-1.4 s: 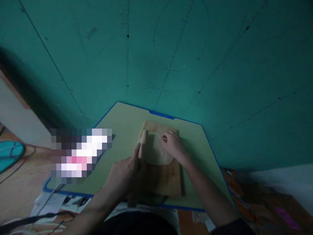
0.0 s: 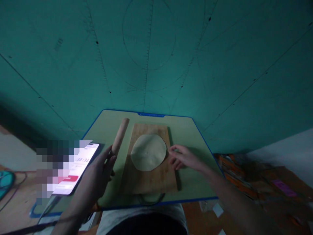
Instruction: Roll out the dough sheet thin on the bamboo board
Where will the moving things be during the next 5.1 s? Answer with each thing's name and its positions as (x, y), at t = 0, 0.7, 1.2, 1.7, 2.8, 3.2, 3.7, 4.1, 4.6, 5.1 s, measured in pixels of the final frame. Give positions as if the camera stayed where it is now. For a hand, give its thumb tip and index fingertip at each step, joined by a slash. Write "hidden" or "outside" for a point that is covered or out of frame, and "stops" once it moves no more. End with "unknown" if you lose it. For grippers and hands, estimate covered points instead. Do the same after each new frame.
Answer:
wooden rolling pin: (115, 149) (122, 150) (145, 161) (146, 157) (144, 148) (147, 144) (148, 141) (153, 138) (149, 142) (150, 153)
left hand: (116, 155)/(115, 150) (120, 155)/(121, 153) (141, 152)/(140, 144) (141, 139)/(139, 135) (142, 128)/(142, 130) (140, 133)/(137, 129) (141, 127)/(140, 125) (147, 122)/(146, 120) (143, 126)/(141, 126) (142, 160)/(156, 150)
right hand: (166, 152)/(167, 152) (155, 157)/(152, 144) (156, 151)/(155, 140) (159, 142)/(157, 134) (153, 139)/(155, 135) (158, 134)/(158, 132) (160, 131)/(158, 129) (164, 137)/(160, 129) (161, 141)/(160, 134) (165, 133)/(162, 129)

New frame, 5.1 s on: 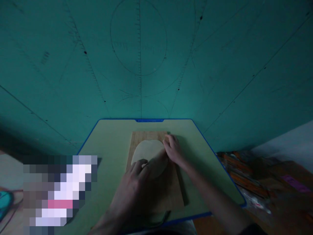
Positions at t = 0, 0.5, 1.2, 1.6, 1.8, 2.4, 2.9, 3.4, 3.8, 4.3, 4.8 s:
wooden rolling pin: (151, 164) (150, 163) (155, 164) (145, 166) (155, 164) (139, 165) (148, 163) (140, 161) (148, 163) (141, 155) (142, 168)
left hand: (143, 174)/(156, 161) (149, 183)/(157, 164) (159, 186)/(165, 175) (142, 186)/(148, 171) (157, 185)/(163, 174) (131, 181)/(133, 165) (141, 181)/(149, 165) (131, 178)/(134, 162) (131, 178)/(141, 165) (130, 155)/(130, 147) (128, 195)/(132, 171)
right hand: (165, 140)/(162, 136) (143, 133)/(143, 131) (149, 135)/(147, 128) (138, 131)/(136, 127) (153, 135)/(150, 129) (138, 130)/(137, 126) (150, 135)/(149, 129) (144, 134)/(142, 129) (171, 149)/(166, 142) (153, 141)/(151, 140) (159, 168)/(154, 154)

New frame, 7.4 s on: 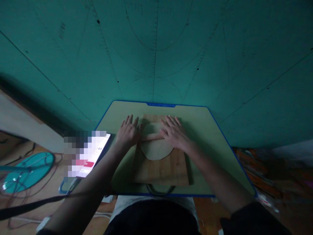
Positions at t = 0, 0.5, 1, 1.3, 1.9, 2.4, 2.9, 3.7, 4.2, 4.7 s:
wooden rolling pin: (152, 137) (156, 140) (156, 150) (159, 141) (158, 146) (162, 153) (158, 147) (125, 140) (123, 143) (126, 142)
left hand: (142, 126)/(138, 120) (147, 127)/(146, 119) (151, 147)/(144, 132) (153, 128)/(146, 120) (156, 147)/(148, 133) (160, 168)/(152, 145) (157, 153)/(148, 137) (124, 153)/(124, 144) stops
right hand: (160, 131)/(160, 121) (166, 142)/(164, 130) (171, 159)/(167, 142) (169, 140)/(168, 125) (172, 143)/(170, 131) (179, 164)/(176, 144) (171, 149)/(170, 133) (180, 136)/(178, 130) (171, 134)/(170, 133) (167, 128)/(166, 131)

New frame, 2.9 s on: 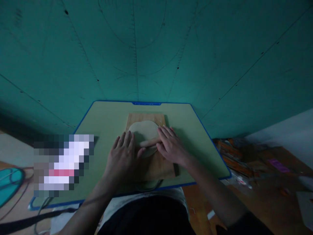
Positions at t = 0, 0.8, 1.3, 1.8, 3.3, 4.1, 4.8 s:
wooden rolling pin: (145, 145) (109, 142) (108, 144) (111, 143) (115, 144) stops
left hand: (145, 151)/(135, 137) (109, 155)/(109, 146) (110, 154)/(106, 147) (112, 155)/(108, 147) (116, 156)/(112, 148) stops
right hand: (159, 146)/(157, 130) (167, 133)/(164, 127) (158, 132)/(157, 131) (154, 126)/(153, 129) (137, 137)/(142, 123) (135, 141)/(142, 125) (137, 138)/(144, 124)

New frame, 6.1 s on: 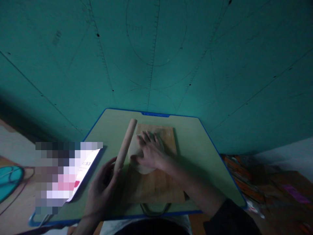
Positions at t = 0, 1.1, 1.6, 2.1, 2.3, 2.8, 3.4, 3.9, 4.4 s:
round dough sheet: (147, 153) (159, 190) (164, 196) (167, 194) (167, 197) (166, 200) (164, 203) (156, 157) (157, 158)
right hand: (132, 157)/(138, 136) (142, 231)/(145, 174) (156, 225)/(151, 189) (177, 189)/(168, 180) (160, 226)/(155, 197) (160, 189)/(157, 169) (157, 177)/(159, 180) (152, 135)/(154, 127) (147, 156)/(147, 142)

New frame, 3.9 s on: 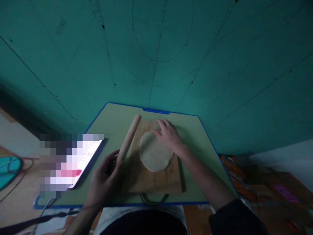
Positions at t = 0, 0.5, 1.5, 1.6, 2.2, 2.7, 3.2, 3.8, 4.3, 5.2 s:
wooden rolling pin: (123, 152) (123, 150) (154, 166) (156, 168) (157, 166) (152, 150) (153, 141) (154, 147) (157, 134) (163, 138)
left hand: (125, 162)/(121, 153) (125, 161)/(121, 152) (150, 177)/(151, 156) (152, 182)/(154, 160) (157, 173)/(154, 154) (152, 133)/(148, 128) (160, 134)/(155, 129) (164, 144)/(156, 134) (159, 123)/(154, 122) (159, 129)/(155, 128)
right hand: (152, 130)/(154, 123) (147, 150)/(148, 137) (167, 143)/(165, 134) (171, 148)/(167, 138) (175, 150)/(172, 142) (170, 124)/(168, 121) (171, 132)/(168, 128) (172, 141)/(170, 132) (169, 124)/(168, 120) (181, 133)/(177, 130)

